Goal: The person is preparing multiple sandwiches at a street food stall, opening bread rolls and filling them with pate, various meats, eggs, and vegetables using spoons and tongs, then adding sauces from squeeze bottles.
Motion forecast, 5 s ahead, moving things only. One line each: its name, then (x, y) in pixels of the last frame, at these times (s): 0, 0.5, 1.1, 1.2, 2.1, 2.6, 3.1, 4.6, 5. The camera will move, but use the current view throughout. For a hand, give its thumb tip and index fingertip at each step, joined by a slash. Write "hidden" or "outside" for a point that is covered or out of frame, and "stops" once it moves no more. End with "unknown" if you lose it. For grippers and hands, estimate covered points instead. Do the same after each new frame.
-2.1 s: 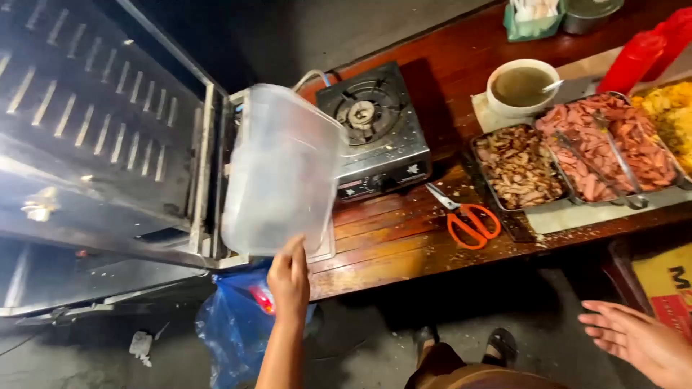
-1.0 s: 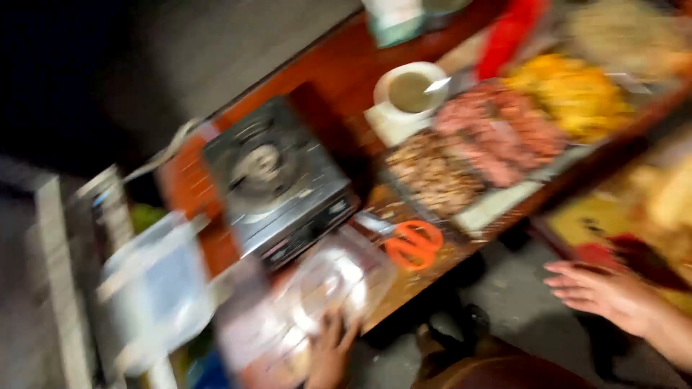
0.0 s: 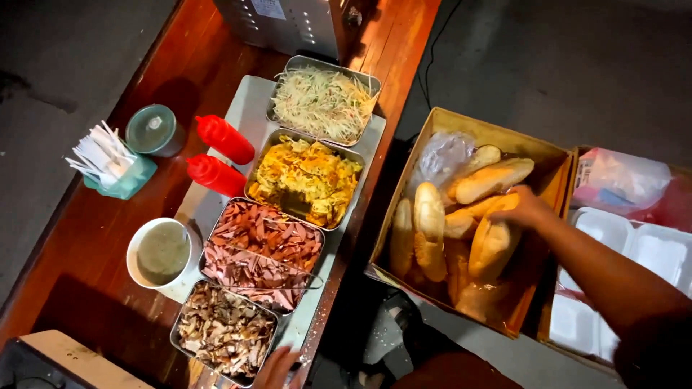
bread roll: (493, 240) (372, 266) (283, 310) (268, 323) (172, 362) (208, 369) (241, 369) outside (122, 372)
left hand: (313, 359)/(311, 332) (376, 279)/(370, 235) (283, 320)/(270, 268) (290, 325)/(261, 278) (230, 352)/(190, 329) (226, 367)/(194, 340) (236, 383)/(210, 341) outside/(188, 353) outside/(139, 338)
right hand: (491, 216)/(514, 191) (393, 229)/(386, 194) (316, 289)/(306, 264) (311, 282)/(304, 235) (252, 349)/(224, 303) (258, 334)/(235, 301) (263, 320)/(259, 291) (218, 383)/(169, 340) (184, 335)/(160, 311)

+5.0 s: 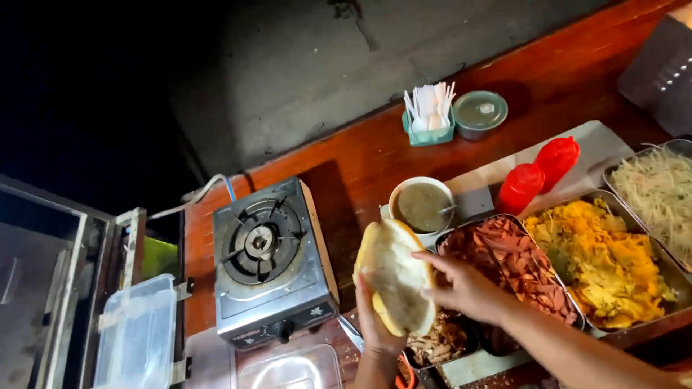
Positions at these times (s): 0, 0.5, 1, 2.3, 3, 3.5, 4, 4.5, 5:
bread roll: (396, 277) (386, 266) (383, 250) (400, 246) (397, 293) (392, 326) (434, 327) (506, 316) (551, 309)
metal spoon: (448, 209) (448, 213) (436, 192) (422, 182) (447, 212) stops
metal tongs: (506, 279) (506, 279) (506, 279) (506, 279) (510, 300) (622, 300) (656, 295) (636, 303) (623, 314)
left hand: (359, 274)/(394, 256) (368, 274)/(361, 258) (352, 247)/(381, 239) (364, 229)/(397, 229) (365, 287)/(389, 278) (355, 317)/(385, 306) outside/(424, 373) (480, 304)/(493, 279) (507, 297)/(517, 277)
right hand: (427, 286)/(417, 251) (455, 207)/(454, 213) (447, 188)/(442, 187) (445, 176)/(438, 174) (515, 348)/(517, 298) (645, 328)/(645, 315) (665, 323)/(678, 300) (648, 327)/(642, 301) (654, 347)/(636, 326)

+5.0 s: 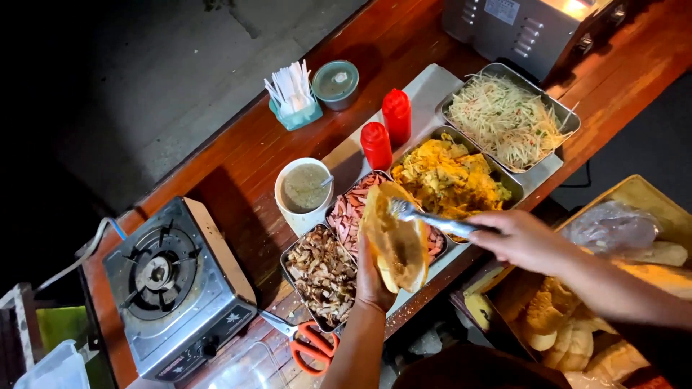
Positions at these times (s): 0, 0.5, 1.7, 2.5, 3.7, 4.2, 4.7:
bread roll: (396, 238) (365, 258) (365, 248) (366, 237) (380, 227) (378, 232) hidden
metal tongs: (441, 223) (473, 213) (469, 190) (492, 177) (464, 166) (549, 123) (565, 116)
left hand: (349, 242)/(376, 219) (333, 259)/(362, 232) (334, 249)/(362, 229) (347, 227)/(367, 189) (350, 229)/(379, 196) (377, 224)/(388, 206) unknown
right hand: (476, 238)/(469, 226) (474, 224)/(478, 203) (495, 202)/(491, 195) (519, 195)/(507, 173) (508, 186)/(491, 174) (563, 144)/(579, 121) (583, 131)/(592, 117)

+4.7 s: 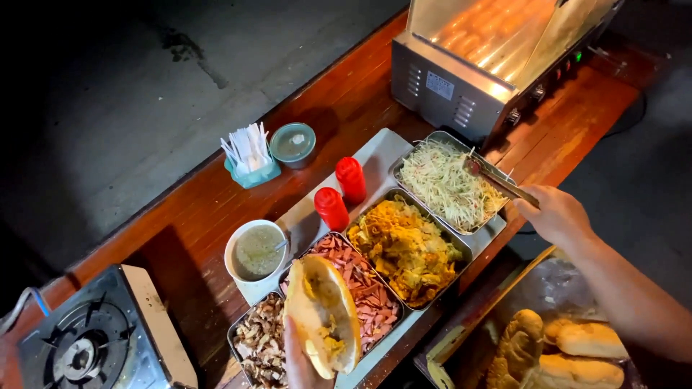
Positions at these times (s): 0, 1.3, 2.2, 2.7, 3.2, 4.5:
bread roll: hidden (284, 319) (240, 349) (245, 359) (250, 370) (291, 345)
metal tongs: (502, 183) (321, 332) (348, 304) stops
red squeeze bottle: (350, 179) (350, 179) (350, 179) (358, 184) (367, 158) (357, 213)
right hand: (516, 201)/(524, 187) (368, 346)/(357, 312) (359, 317)/(358, 282) (361, 175)/(353, 171) (377, 176)/(379, 158) (353, 212)/(356, 204)

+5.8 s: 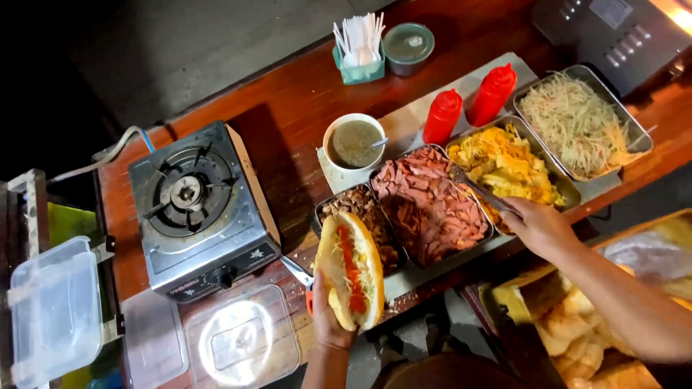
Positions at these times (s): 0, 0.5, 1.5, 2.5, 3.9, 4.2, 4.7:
bread roll: (349, 270) (354, 274) (358, 269) (359, 263) (354, 261) (354, 257) (333, 268)
metal tongs: (487, 196) (456, 214) (452, 218) (513, 221) (503, 248) (433, 275) (496, 254)
left hand: (319, 272)/(346, 260) (328, 271)/(353, 264) (326, 267)/(364, 257) (326, 261)/(362, 248) (325, 259)/(355, 244) (323, 256)/(357, 241) (300, 266)/(336, 243)
right hand: (504, 218)/(504, 199) (483, 237)/(484, 211) (478, 240)/(482, 216) (531, 241)/(533, 224) (533, 271)/(530, 260) (481, 304)/(467, 279) (515, 273)/(520, 249)

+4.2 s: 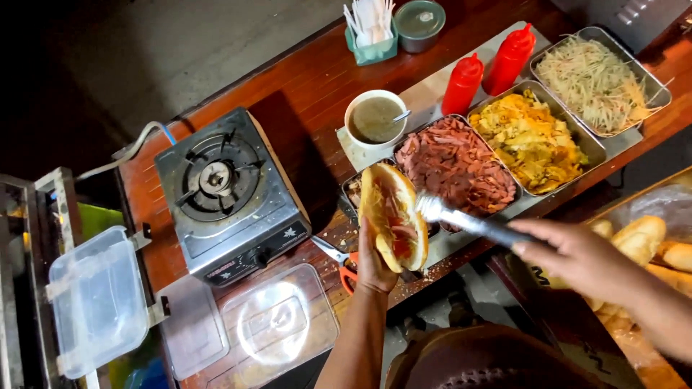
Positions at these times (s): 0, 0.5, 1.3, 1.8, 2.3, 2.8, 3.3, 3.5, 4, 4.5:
bread roll: (394, 217) (373, 230) (374, 222) (357, 238) (350, 245) (334, 276) (340, 277) (342, 277) (352, 270) (360, 262)
metal tongs: (476, 226) (532, 206) (461, 232) (427, 241) (415, 261) (454, 229) (446, 206) (423, 234) (435, 212) (401, 225)
left hand: (364, 217)/(393, 203) (343, 229)/(372, 208) (346, 223)/(377, 205) (328, 247)/(354, 224) (320, 254)/(347, 232) (305, 284)/(334, 264) (311, 285)/(340, 263) (314, 285)/(342, 264) (321, 276)/(355, 250) (329, 266)/(368, 246)
right hand: (526, 250)/(507, 230) (552, 224)/(553, 201) (505, 255)/(490, 230) (464, 257)/(449, 234) (449, 276)/(436, 257) (481, 243)/(476, 218) (470, 225)/(464, 197) (452, 248)/(442, 223) (464, 226)/(452, 211) (439, 239)/(425, 222)

